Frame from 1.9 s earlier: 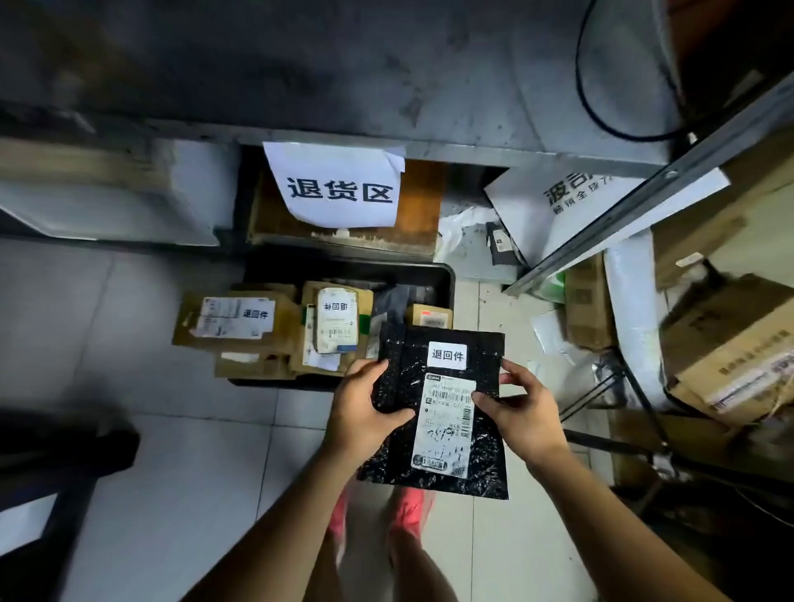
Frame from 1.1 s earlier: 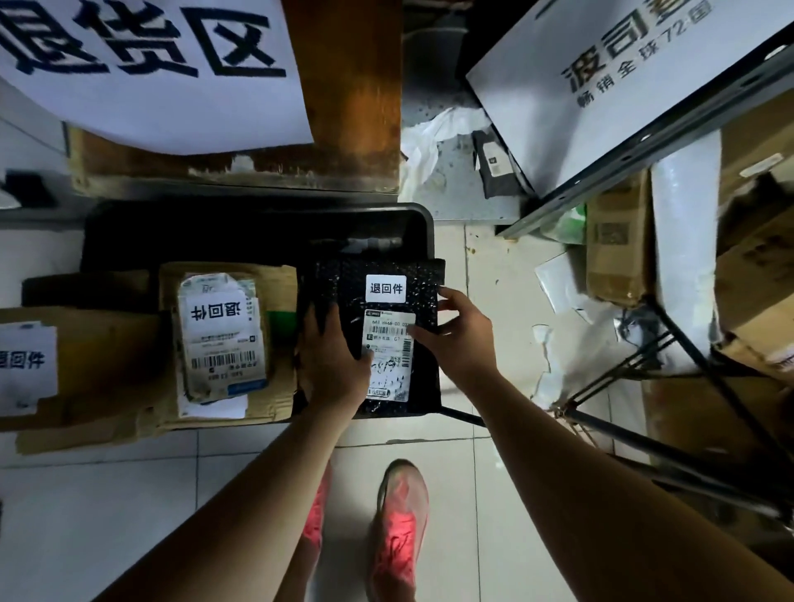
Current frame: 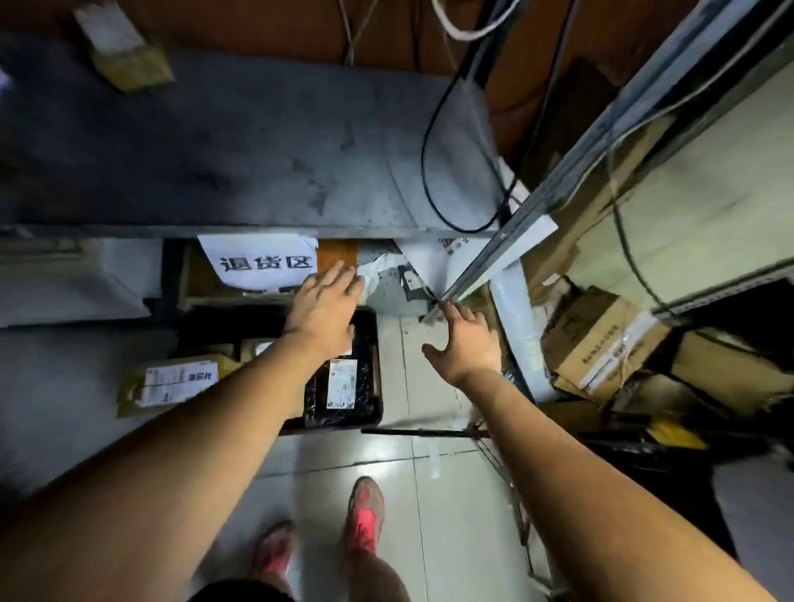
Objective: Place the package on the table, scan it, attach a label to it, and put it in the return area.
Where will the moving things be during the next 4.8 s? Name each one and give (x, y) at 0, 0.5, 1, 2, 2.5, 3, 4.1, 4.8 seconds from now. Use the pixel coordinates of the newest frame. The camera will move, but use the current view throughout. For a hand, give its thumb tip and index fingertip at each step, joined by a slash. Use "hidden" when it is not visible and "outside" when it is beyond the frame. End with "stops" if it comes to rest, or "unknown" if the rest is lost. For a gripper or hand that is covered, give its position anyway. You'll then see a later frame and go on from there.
left hand: (353, 323)/(360, 268) (536, 456)/(558, 373) outside outside outside outside outside outside
right hand: (424, 343)/(441, 301) (694, 597)/(749, 520) outside outside outside outside outside unknown

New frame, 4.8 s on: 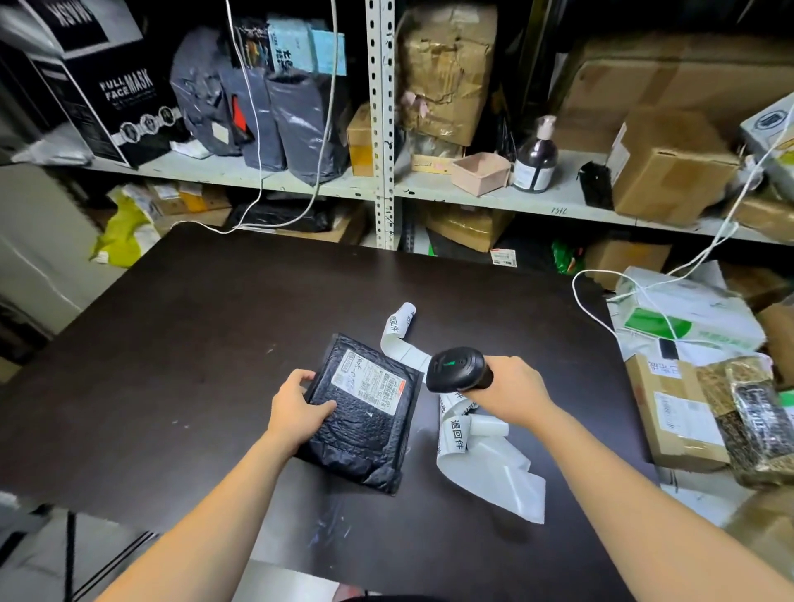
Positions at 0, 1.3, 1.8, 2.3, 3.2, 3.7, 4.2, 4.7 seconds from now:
black handheld barcode scanner: (469, 372) (535, 413) (541, 425) stops
roll of white return labels with trailing strip: (457, 405) (457, 405) (491, 403) (494, 404) (471, 381) (468, 381) stops
single white return sticker: hidden hidden hidden hidden (475, 396) (476, 399) (405, 373) (377, 400)
left hand: (334, 407)/(318, 385) (429, 435)/(441, 429) (482, 440)/(471, 410) (504, 477)/(501, 415) (477, 398)/(481, 396) (468, 406)/(471, 405) (423, 366)/(421, 374) (372, 412)/(357, 390)
right hand: (463, 389)/(476, 387) (527, 431)/(544, 412) (530, 430)/(541, 409) (509, 428)/(524, 419) (479, 397)/(465, 402) (477, 402)/(471, 413) (505, 405)/(510, 397) (387, 394)/(397, 376)

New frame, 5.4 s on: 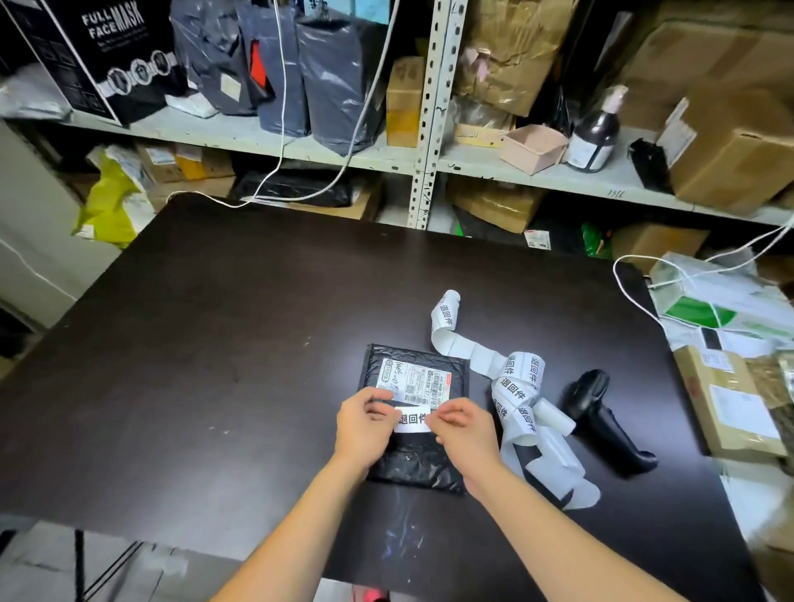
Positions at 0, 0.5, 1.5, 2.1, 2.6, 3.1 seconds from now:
black mailer with red-marked crosswise shipping label: (413, 417) (413, 417) (348, 480) outside outside outside
single white return sticker: (413, 418) (414, 428) (357, 486) outside outside outside
left hand: (394, 417)/(394, 402) (403, 422)/(404, 416) (299, 501)/(282, 460) outside outside outside
right hand: (428, 422)/(437, 417) (424, 430)/(422, 421) (395, 473)/(388, 427) outside outside outside

